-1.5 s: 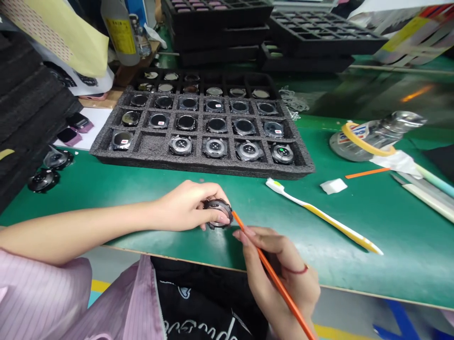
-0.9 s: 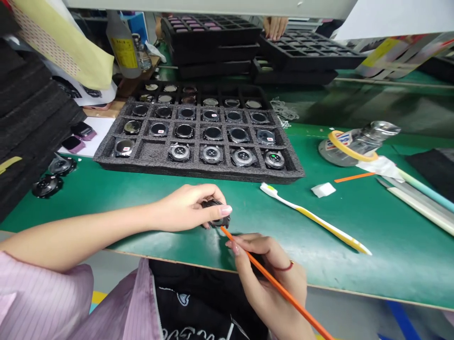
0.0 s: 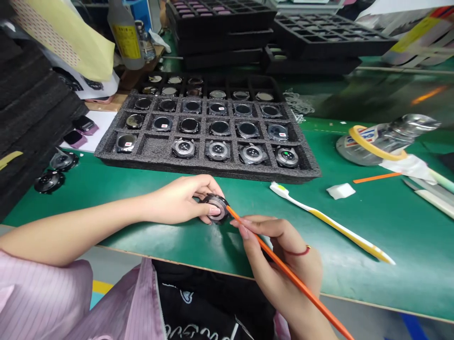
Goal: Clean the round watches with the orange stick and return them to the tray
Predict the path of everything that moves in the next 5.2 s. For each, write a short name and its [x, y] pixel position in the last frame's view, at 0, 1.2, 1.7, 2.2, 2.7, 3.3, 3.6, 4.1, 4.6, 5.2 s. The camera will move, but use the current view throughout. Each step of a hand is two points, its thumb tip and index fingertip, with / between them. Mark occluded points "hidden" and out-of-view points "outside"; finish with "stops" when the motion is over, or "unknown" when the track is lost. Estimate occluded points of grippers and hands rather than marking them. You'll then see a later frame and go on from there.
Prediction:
long orange stick: [289, 273] [269, 264] [267, 270] [269, 273] [286, 278] [297, 281] [291, 279] [272, 275] [278, 281] [292, 272]
left hand: [221, 213]/[220, 201] [223, 196]/[222, 201] [222, 196]/[221, 202] [222, 194]/[222, 201] [223, 191]/[221, 198] [228, 191]/[232, 199] [222, 223]/[223, 213] [226, 216]/[218, 206] [231, 206]/[232, 202] [228, 216]/[226, 206]
right hand: [242, 227]/[244, 233] [237, 224]/[237, 232] [238, 225]/[237, 234] [238, 229]/[239, 237] [236, 221]/[236, 230] [246, 228]/[246, 232] [242, 230]/[244, 229] [237, 230]/[238, 240] [241, 236]/[242, 244] [244, 227]/[246, 236]

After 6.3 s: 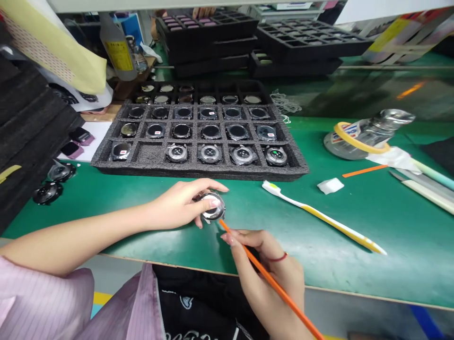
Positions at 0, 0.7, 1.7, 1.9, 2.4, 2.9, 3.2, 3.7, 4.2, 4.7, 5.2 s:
long orange stick: [272, 281] [268, 283] [315, 286] [320, 297] [305, 297] [333, 297] [295, 287] [301, 293] [315, 302] [289, 285] [296, 292]
white and yellow toothbrush: [323, 216] [323, 216] [279, 248] [283, 264] [270, 262] [291, 261] [260, 245] [272, 262] [280, 271] [259, 242] [262, 253]
left hand: [220, 202]/[224, 197] [218, 203]/[221, 203] [221, 221]/[220, 209] [222, 214]/[220, 204] [225, 222]/[211, 202] [226, 215]/[219, 202] [224, 227]/[224, 207] [223, 223]/[213, 208] [222, 214]/[221, 201] [227, 225]/[212, 205] [223, 215]/[207, 198]
right hand: [231, 239]/[231, 247] [239, 240]/[236, 244] [267, 244]/[267, 253] [271, 252]/[271, 260] [266, 259]/[268, 266] [278, 262]/[279, 264] [252, 240]/[250, 246] [266, 259]/[267, 266] [272, 267]/[275, 273] [252, 240]/[251, 244] [264, 250]/[262, 261]

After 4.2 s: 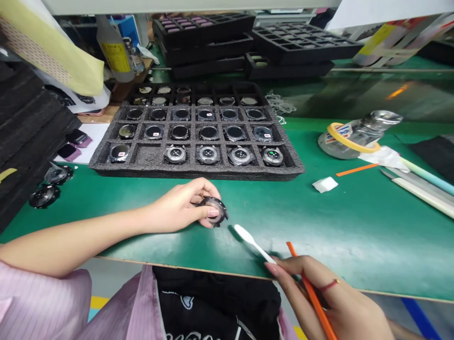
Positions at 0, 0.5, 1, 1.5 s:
long orange stick: [314, 297] [288, 282] [295, 288] [317, 286]
white and yellow toothbrush: [279, 268] [261, 242] [264, 251] [281, 255]
left hand: [221, 213]/[220, 201] [227, 225]/[212, 205] [223, 215]/[207, 198] [228, 203]/[218, 199]
right hand: [271, 265]/[274, 271] [252, 239]/[251, 243] [263, 248]/[262, 259] [274, 248]/[271, 251]

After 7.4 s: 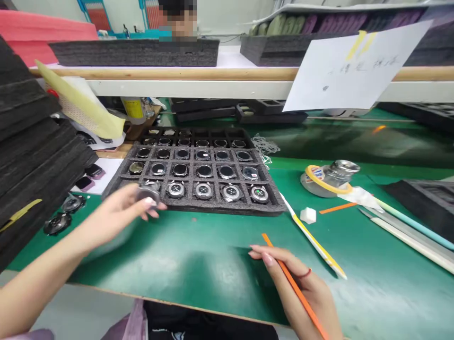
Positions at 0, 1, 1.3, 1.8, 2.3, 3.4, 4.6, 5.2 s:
round black smartwatch with red sticker: hidden [204, 226] [208, 228] [216, 229] [213, 229] [204, 226] [208, 225] [214, 233]
long orange stick: [297, 289] [231, 233] [240, 235] [245, 227] [241, 229] [227, 229] [237, 233] [248, 242]
right hand: [265, 251]/[250, 249] [203, 210]/[196, 208] [210, 223]/[201, 213] [222, 239]/[212, 216] [216, 238]/[209, 216] [207, 242]/[201, 210] [215, 242]/[206, 207] [221, 227]/[211, 219]

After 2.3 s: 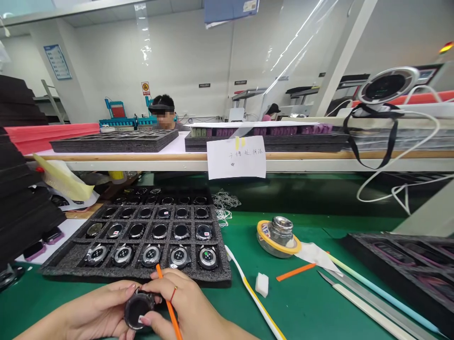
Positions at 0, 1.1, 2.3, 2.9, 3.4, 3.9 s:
long orange stick: [171, 310] [167, 311] [171, 317] [172, 330] [173, 303] [173, 283]
left hand: [138, 284]/[151, 298] [139, 277]/[146, 291] [138, 276]/[149, 290] [142, 291]/[158, 295] unknown
right hand: [138, 324]/[138, 292] [138, 333]/[139, 282] [145, 332]/[141, 279] [145, 307]/[140, 296] unknown

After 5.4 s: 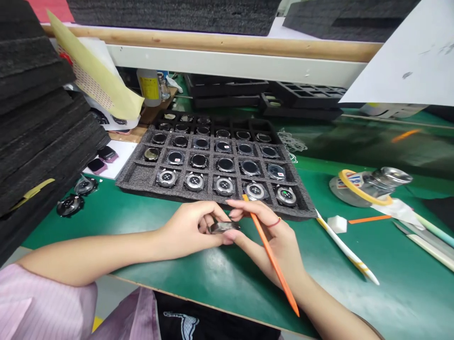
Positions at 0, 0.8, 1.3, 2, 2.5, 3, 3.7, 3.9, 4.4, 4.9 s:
round black smartwatch with red sticker: [223, 227] [232, 232] [226, 226] [228, 229] [228, 231] [227, 230] [228, 230] [231, 233] [229, 235] [221, 232]
long orange stick: [272, 255] [291, 266] [347, 254] [343, 253] [336, 254] [327, 258] [259, 271] [261, 275] [263, 277] [393, 262]
clear protective film: hidden [235, 229] [266, 212] [259, 200] [259, 209] [253, 220] hidden hidden hidden hidden
left hand: [236, 237]/[224, 226] [235, 202]/[241, 227] [230, 198]/[252, 222] [230, 199]/[248, 226] [230, 201]/[249, 230] [229, 202]/[249, 226] [232, 204]/[239, 231] [236, 208]/[236, 234] [239, 212]/[231, 236] [249, 254]/[214, 226]
right hand: [225, 226]/[228, 204] [235, 220]/[233, 221] [293, 204]/[292, 204] [273, 200]/[276, 197] [269, 201]/[272, 204] [261, 209]/[262, 209] [220, 241]/[227, 206] [215, 254]/[225, 212] [216, 260]/[227, 213] [363, 206]/[302, 191]

